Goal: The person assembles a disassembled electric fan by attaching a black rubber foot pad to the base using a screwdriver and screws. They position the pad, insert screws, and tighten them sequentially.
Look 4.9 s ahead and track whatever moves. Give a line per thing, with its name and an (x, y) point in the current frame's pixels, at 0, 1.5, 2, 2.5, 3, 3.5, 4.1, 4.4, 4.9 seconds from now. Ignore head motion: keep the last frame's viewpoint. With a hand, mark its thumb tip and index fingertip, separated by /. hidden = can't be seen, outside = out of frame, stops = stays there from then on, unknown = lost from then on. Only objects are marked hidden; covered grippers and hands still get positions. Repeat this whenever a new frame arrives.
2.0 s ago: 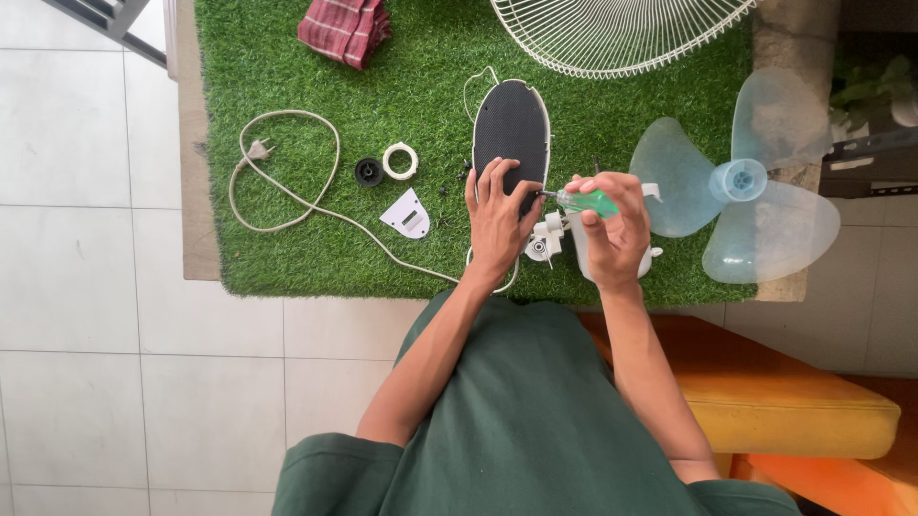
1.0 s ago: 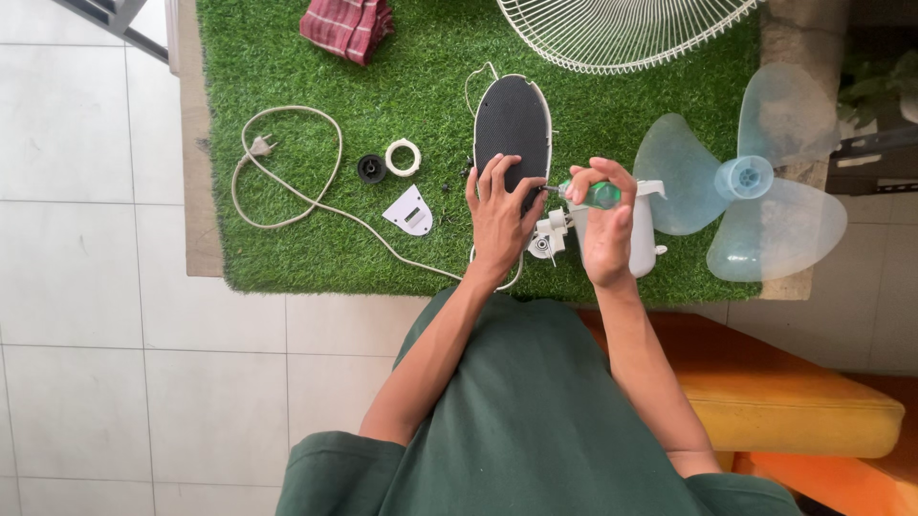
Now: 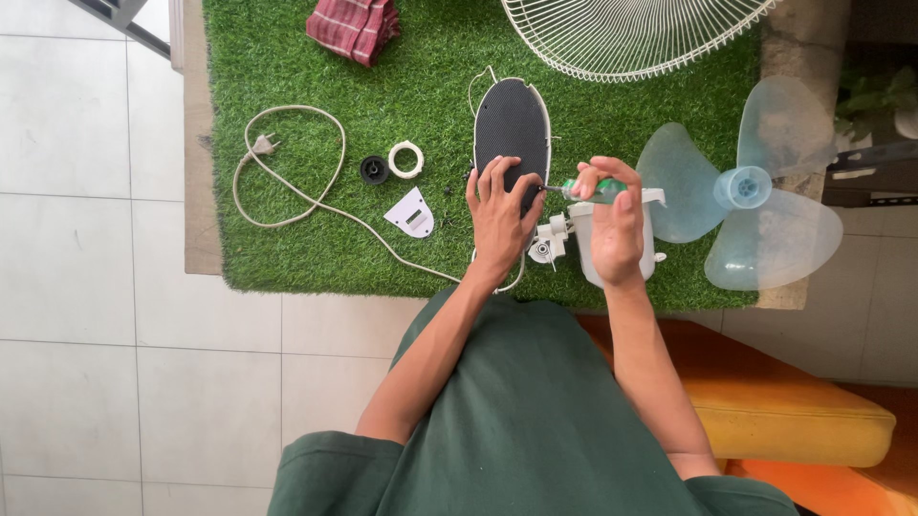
green-handled screwdriver: (585, 191) (589, 187) (585, 186) (584, 186) (589, 188) (586, 196) (581, 201) (599, 200) (577, 218)
left hand: (543, 197)/(537, 182) (542, 197)/(537, 182) (542, 198)/(538, 181) (542, 196)/(539, 181) (542, 196)/(538, 181) (543, 196)/(539, 181) (542, 196)/(536, 181) (537, 197)/(532, 182) (527, 204)/(471, 176)
right hand: (619, 195)/(593, 171) (641, 192)/(612, 158) (592, 194)/(608, 169) (616, 193)/(586, 165) (588, 190)/(616, 170) (612, 215)/(596, 173) (575, 208)/(609, 185) (614, 212)/(648, 189) (562, 203)/(569, 183)

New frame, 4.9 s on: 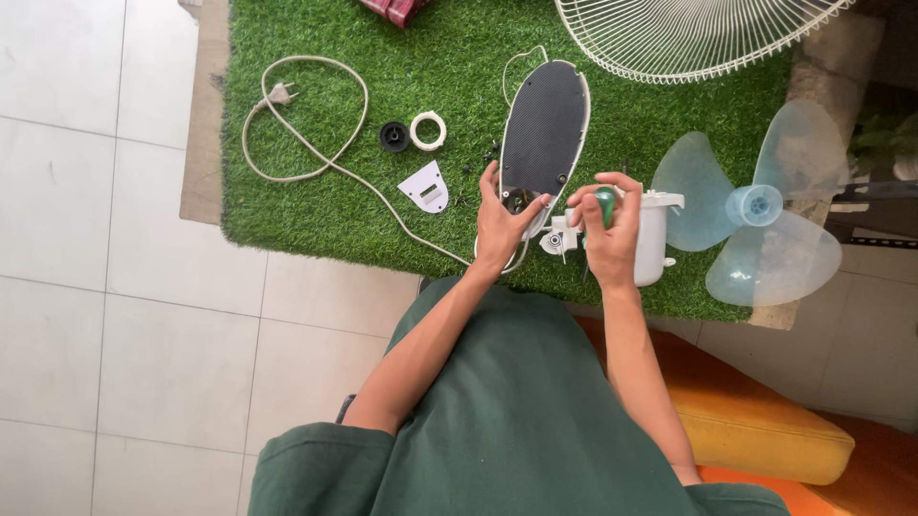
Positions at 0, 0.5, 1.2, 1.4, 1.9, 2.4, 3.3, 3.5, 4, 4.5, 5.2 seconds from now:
green-handled screwdriver: (601, 218) (583, 253) hidden hidden hidden hidden (626, 201) (602, 196) (564, 195) stops
fan base with black oval pad: (544, 140) (549, 146) (544, 145) (539, 139) (543, 142) (546, 144) (564, 152) stops
small black rubber foot with screw: (561, 179) (568, 187) (565, 185) (562, 180) (565, 181) (568, 182) (579, 197) hidden hidden hidden hidden
small black rubber foot with screw: hidden (496, 145) (496, 145) (496, 145) (490, 151) (525, 155) (602, 165) (567, 173) (528, 183) stops
left hand: (547, 198)/(493, 161) (522, 209)/(511, 192) (521, 205)/(511, 189) (520, 203)/(505, 184) (524, 205)/(509, 186) (527, 204)/(515, 189) (533, 199)/(524, 184) (533, 199)/(525, 188) (531, 195)/(522, 187) (531, 201)/(524, 185) (524, 198)/(528, 190)
right hand: (589, 201)/(597, 182) (566, 203)/(571, 194) (509, 160)/(509, 147) (490, 160)/(488, 143) (484, 152)/(491, 147) (561, 129)/(554, 127) (603, 172)/(610, 166) (568, 183)/(575, 171) (531, 192)/(536, 178) (523, 192)/(527, 181) (529, 189)/(533, 175)

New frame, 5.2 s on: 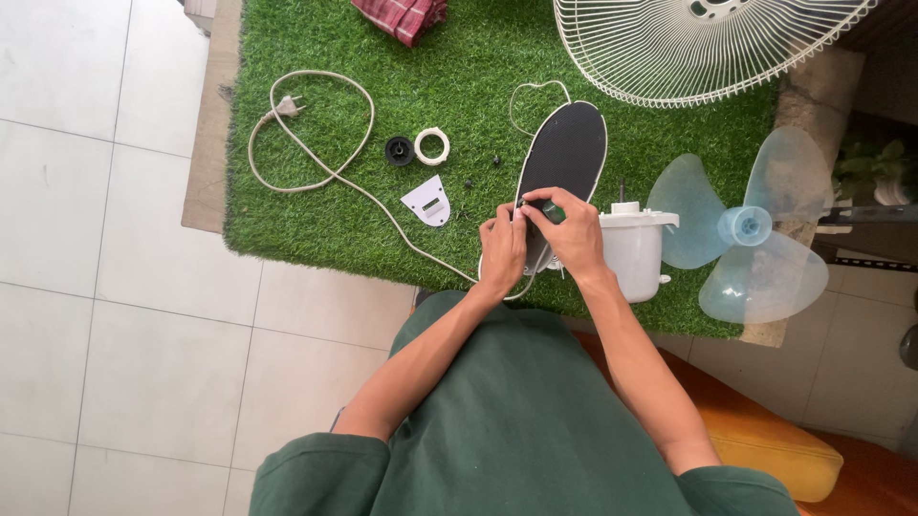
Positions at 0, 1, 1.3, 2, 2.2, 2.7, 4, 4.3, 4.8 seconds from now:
green-handled screwdriver: (552, 214) (552, 218) (553, 219) (607, 235) (594, 222) (577, 216) stops
right hand: (525, 209)/(530, 196) (527, 213)/(531, 203) (528, 211)/(530, 201) (676, 213)/(649, 224) (660, 217)/(632, 220) (633, 225)/(612, 215) (642, 219)/(617, 208) (646, 224)/(620, 210) (631, 233)/(610, 213)

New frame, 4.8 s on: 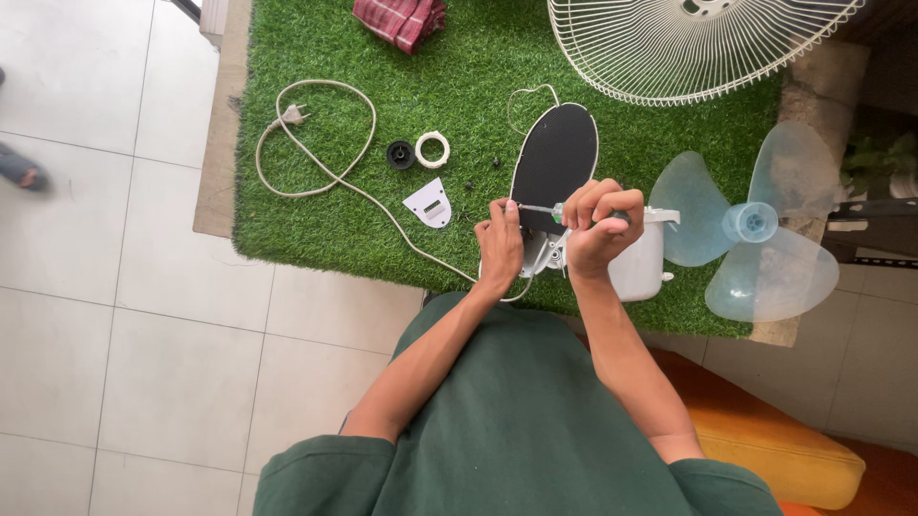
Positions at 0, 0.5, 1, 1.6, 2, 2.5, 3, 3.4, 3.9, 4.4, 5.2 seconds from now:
green-handled screwdriver: (565, 212) (567, 215) (555, 222) (556, 220) (551, 220) (544, 225) (532, 221) (545, 215) (540, 213) (533, 212) (532, 218)
right hand: (618, 230)/(600, 211) (616, 242)/(590, 209) (581, 240)/(583, 211) (594, 242)/(573, 217) (567, 237)/(558, 202) (552, 237)/(557, 211) (547, 243)/(539, 209) (568, 232)/(545, 189) (549, 224)/(540, 195) (545, 225)/(548, 200) (538, 237)/(537, 207)

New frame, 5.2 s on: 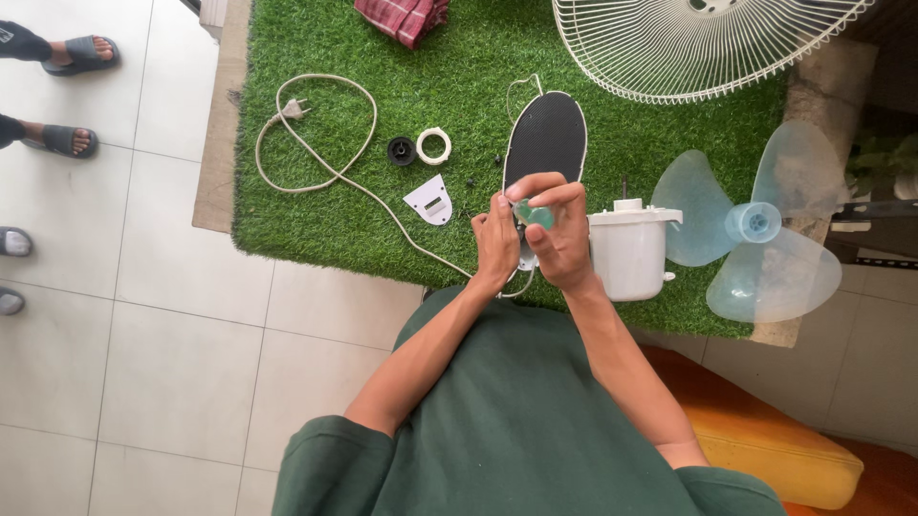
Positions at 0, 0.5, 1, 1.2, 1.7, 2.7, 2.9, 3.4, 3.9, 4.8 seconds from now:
green-handled screwdriver: (531, 212) (543, 204) (544, 196) (542, 197) (548, 206) (541, 208) (536, 209) (541, 211) (529, 213) (528, 218)
left hand: (503, 204)/(513, 196) (500, 201)/(513, 197) (501, 200)/(512, 191) (501, 199)/(513, 190) (501, 198)/(514, 190) (501, 199)/(513, 191) (502, 199)/(513, 189) (505, 203)/(515, 191) (504, 203)/(513, 189) (524, 218)/(526, 201)
right hand: (536, 231)/(536, 202) (561, 212)/(540, 191) (559, 207)/(540, 172) (567, 203)/(537, 181) (556, 224)/(552, 183) (569, 207)/(530, 195) (548, 218)/(530, 197) (532, 224)/(531, 188) (533, 225)/(523, 200) (510, 233)/(533, 202)

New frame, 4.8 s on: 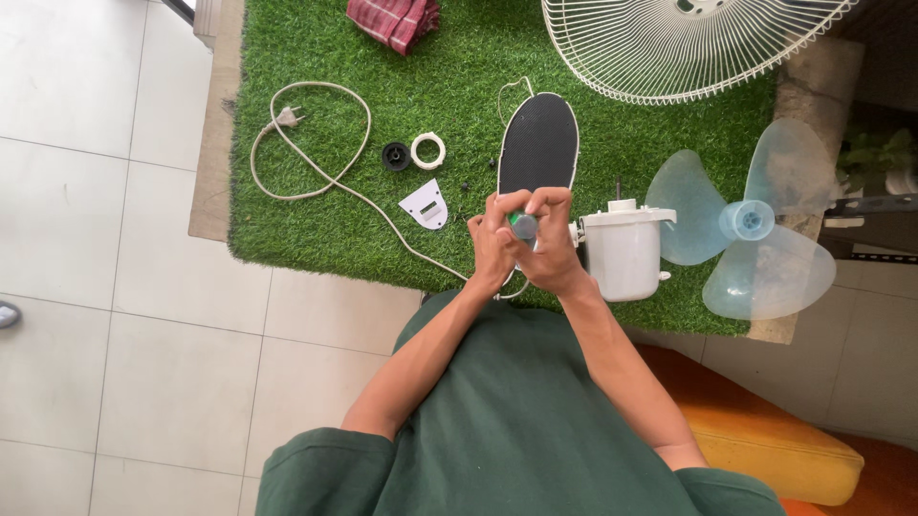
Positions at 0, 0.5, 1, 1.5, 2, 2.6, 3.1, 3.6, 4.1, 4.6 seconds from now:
green-handled screwdriver: (521, 222) (524, 217) (522, 219) (516, 218) (513, 222) (514, 219) (520, 203) (528, 209) (567, 195) (601, 226)
left hand: (518, 220)/(520, 204) (500, 206)/(511, 194) (507, 214)/(514, 198) (516, 216)/(511, 200) (505, 215)/(513, 198) (514, 215)/(513, 203) (514, 212)/(509, 195) (513, 211)/(503, 191) (512, 203)/(508, 192) (503, 201)/(505, 190)
right hand: (503, 238)/(526, 206) (530, 231)/(512, 206) (524, 239)/(513, 200) (515, 236)/(509, 206) (529, 231)/(500, 207) (513, 237)/(503, 203) (518, 225)/(526, 194) (510, 226)/(542, 192) (585, 212)/(591, 179) (576, 195)/(588, 183)

